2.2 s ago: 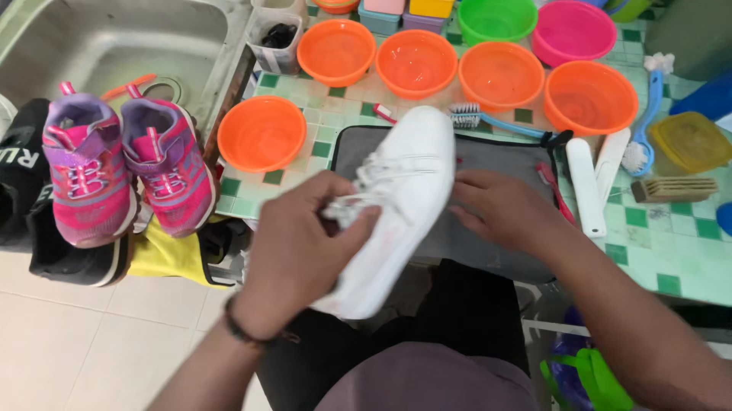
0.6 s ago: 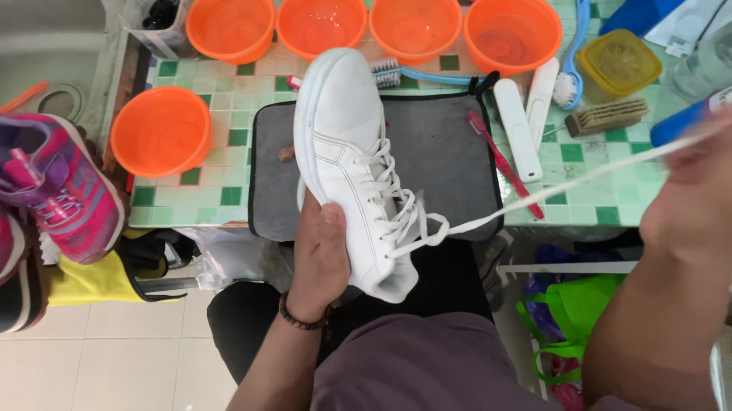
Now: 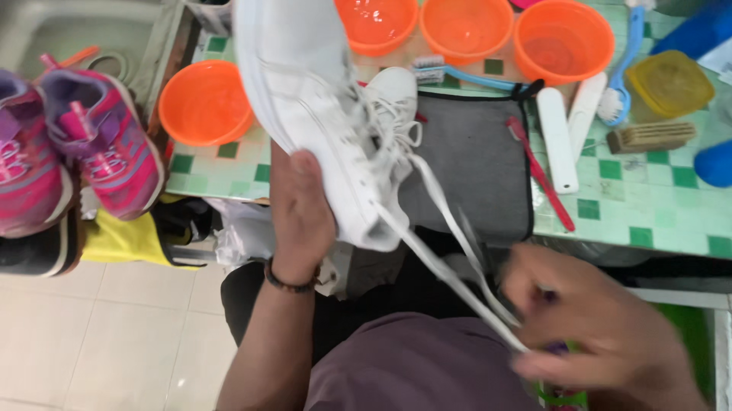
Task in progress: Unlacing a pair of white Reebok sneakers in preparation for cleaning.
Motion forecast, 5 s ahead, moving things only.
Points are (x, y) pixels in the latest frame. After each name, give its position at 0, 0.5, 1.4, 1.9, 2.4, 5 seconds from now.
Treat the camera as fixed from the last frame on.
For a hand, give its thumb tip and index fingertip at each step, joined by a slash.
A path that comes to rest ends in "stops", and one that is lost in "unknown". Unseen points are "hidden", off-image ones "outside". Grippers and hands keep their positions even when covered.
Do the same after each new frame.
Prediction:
white Reebok sneaker: (320, 120) (435, 159) (481, 202) (484, 197) (480, 200) (478, 192)
white shoelace: (417, 217) (442, 199) (481, 192) (477, 191) (519, 246) (478, 188)
left hand: (303, 163)/(303, 102) (383, 165)/(434, 155) (461, 223)/(455, 216) (454, 217)/(451, 210) (458, 223)/(465, 199) (512, 254)/(517, 253)
right hand: (523, 373)/(551, 353) (445, 242)/(449, 234) (500, 227)/(498, 217) (470, 239)/(469, 215) (669, 349)/(660, 374) (529, 227)/(535, 238)

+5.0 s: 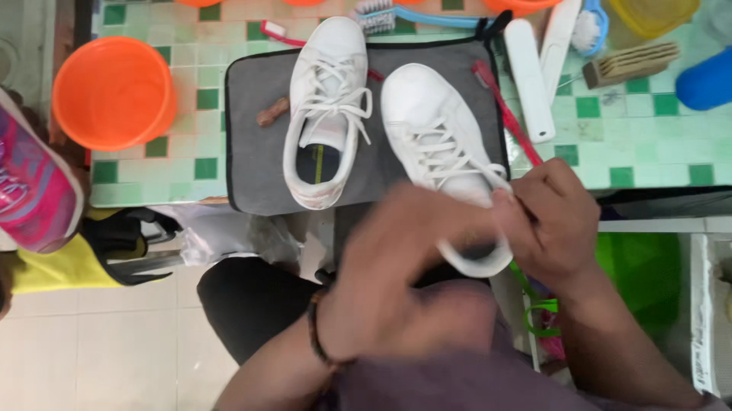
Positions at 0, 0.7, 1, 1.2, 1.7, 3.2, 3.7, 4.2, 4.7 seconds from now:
white Reebok sneaker: (444, 162) (454, 160) (456, 170) (460, 163) (474, 166) (437, 183) (420, 218) (408, 192) (419, 166)
white shoelace: (444, 158) (462, 175) (467, 218) (458, 214) (416, 227) (422, 193) (410, 222) (425, 229) (405, 178)
left hand: (486, 228)/(492, 225) (478, 283)/(426, 266) (399, 355)/(435, 320) (393, 341)/(433, 293) (261, 363)/(303, 374) (390, 236)/(381, 224) (374, 243)/(369, 237) (350, 230)/(351, 214) (381, 233)/(379, 212)
right hand: (502, 197)/(510, 206) (535, 179)/(540, 190) (542, 175)/(541, 182) (541, 172)/(542, 179) (543, 184)/(543, 186) (427, 244)/(436, 221) (448, 250)/(434, 248) (559, 347)/(519, 306) (416, 222)/(416, 192)

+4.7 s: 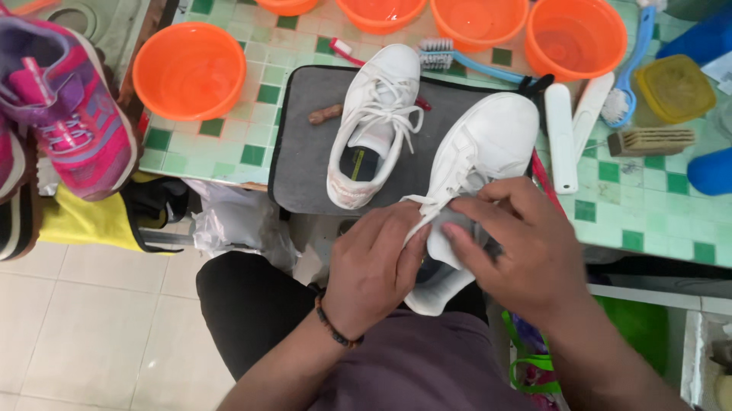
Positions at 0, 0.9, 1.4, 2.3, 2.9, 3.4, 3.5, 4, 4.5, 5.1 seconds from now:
white Reebok sneaker: (471, 183) (458, 203) (447, 187) (424, 181) (432, 171) (440, 177) (441, 179) (450, 201) (492, 149) (512, 88)
white shoelace: (448, 194) (448, 201) (461, 236) (461, 238) (433, 167) (439, 179) (440, 181) (459, 217) (504, 198) (459, 166)
left hand: (425, 237)/(425, 218) (409, 221)/(403, 215) (389, 211)/(380, 213) (368, 210)/(361, 211) (391, 216)/(387, 223) (404, 233)/(434, 195) (406, 234)/(434, 194) (467, 266)/(431, 272) (447, 330)/(481, 272) (384, 277)/(406, 285)
right hand: (452, 237)/(457, 209) (479, 265)/(467, 261) (553, 353)/(547, 370) (589, 397)/(560, 398) (501, 265)/(504, 252) (480, 247)/(488, 219) (484, 248)/(495, 218) (523, 220)/(520, 202) (597, 168)/(583, 149) (597, 133)/(594, 119)

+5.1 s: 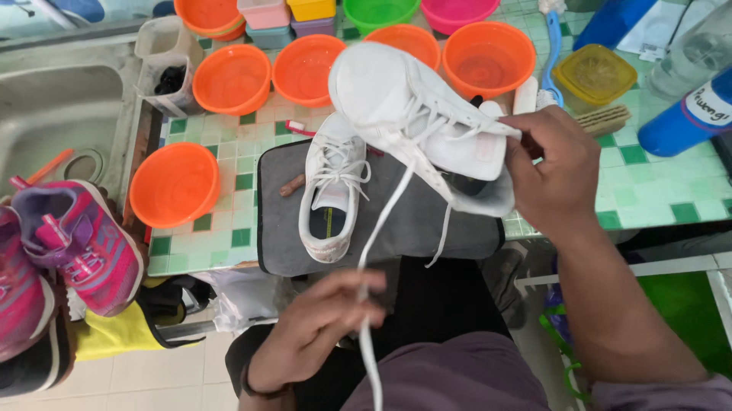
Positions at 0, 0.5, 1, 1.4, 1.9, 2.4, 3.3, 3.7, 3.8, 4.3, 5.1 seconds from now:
white Reebok sneaker: (426, 126) (355, 204) (369, 204) (415, 219) (372, 231) (356, 224) (394, 235) (400, 239) (403, 235) (376, 228) (427, 232)
white shoelace: (391, 205) (359, 206) (392, 201) (430, 222) (432, 223) (434, 224) (394, 263) (417, 250) (415, 239) (428, 272) (419, 235)
left hand: (352, 320)/(374, 322) (416, 275)/(339, 212) (410, 293)/(346, 220) (377, 288)/(353, 223) (332, 307)/(325, 252) (325, 302)/(315, 250) (344, 273)/(346, 253) (353, 269)/(360, 245) (365, 268)/(369, 244) (338, 259)/(338, 238) (432, 276)/(405, 266)
right hand: (508, 142)/(501, 131) (450, 277)/(453, 227) (421, 240)/(401, 228) (451, 296)/(460, 261) unknown

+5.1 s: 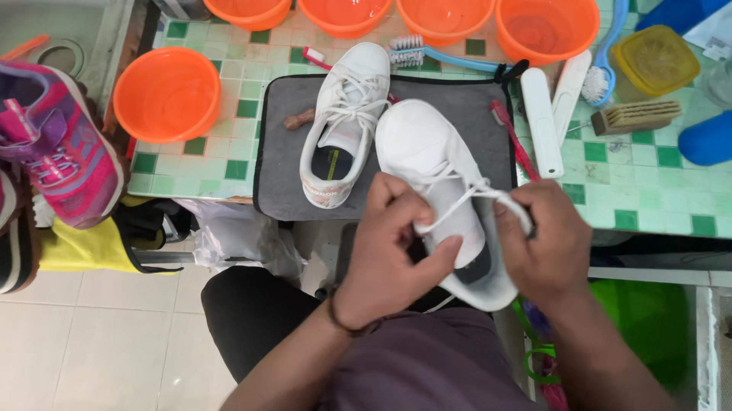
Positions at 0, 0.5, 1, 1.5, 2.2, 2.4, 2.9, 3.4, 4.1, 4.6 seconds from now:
white Reebok sneaker: (446, 200) (498, 189) (495, 183) (513, 168) (485, 185) (418, 211) (410, 206) (427, 202) (499, 158) (453, 162)
white shoelace: (448, 200) (485, 217) (447, 240) (436, 228) (414, 270) (399, 210) (404, 219) (413, 214) (398, 244) (438, 183)
left hand: (453, 247)/(427, 231) (406, 355)/(452, 307) (321, 388)/(365, 386) (307, 366)/(357, 362) (365, 278)/(375, 257) (394, 246)/(390, 231) (427, 253)/(379, 254) (408, 267)/(410, 261) outside/(271, 410) (413, 284)/(397, 232)
right hand: (506, 210)/(513, 209) (557, 181)/(568, 179) (563, 175)/(578, 174) (583, 168)/(602, 169) (562, 205)/(581, 202) (497, 225)/(509, 218) (493, 199)/(517, 191) (505, 187)/(521, 187) (587, 152)/(607, 166) (543, 192)/(560, 214)

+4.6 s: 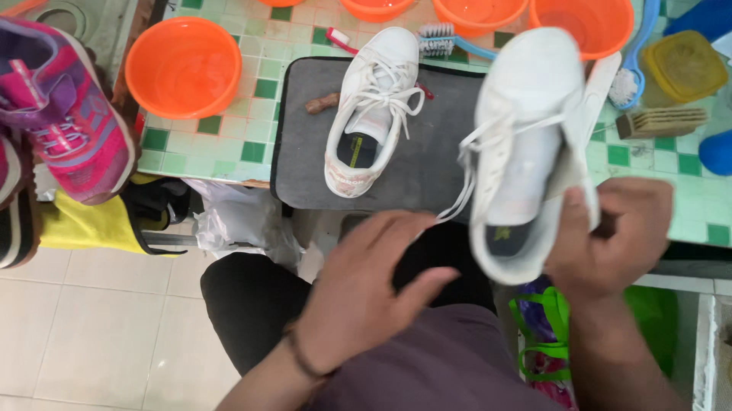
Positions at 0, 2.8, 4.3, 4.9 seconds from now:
white Reebok sneaker: (528, 154) (400, 194) stops
white shoelace: (467, 177) (289, 130) outside (190, 94)
left hand: (448, 279)/(431, 225) (292, 142)/(286, 161) outside/(68, 93) (210, 135)/(255, 143)
right hand: (579, 193)/(593, 216) (601, 46)/(577, 23) (233, 157)/(249, 165) (232, 135)/(156, 49)

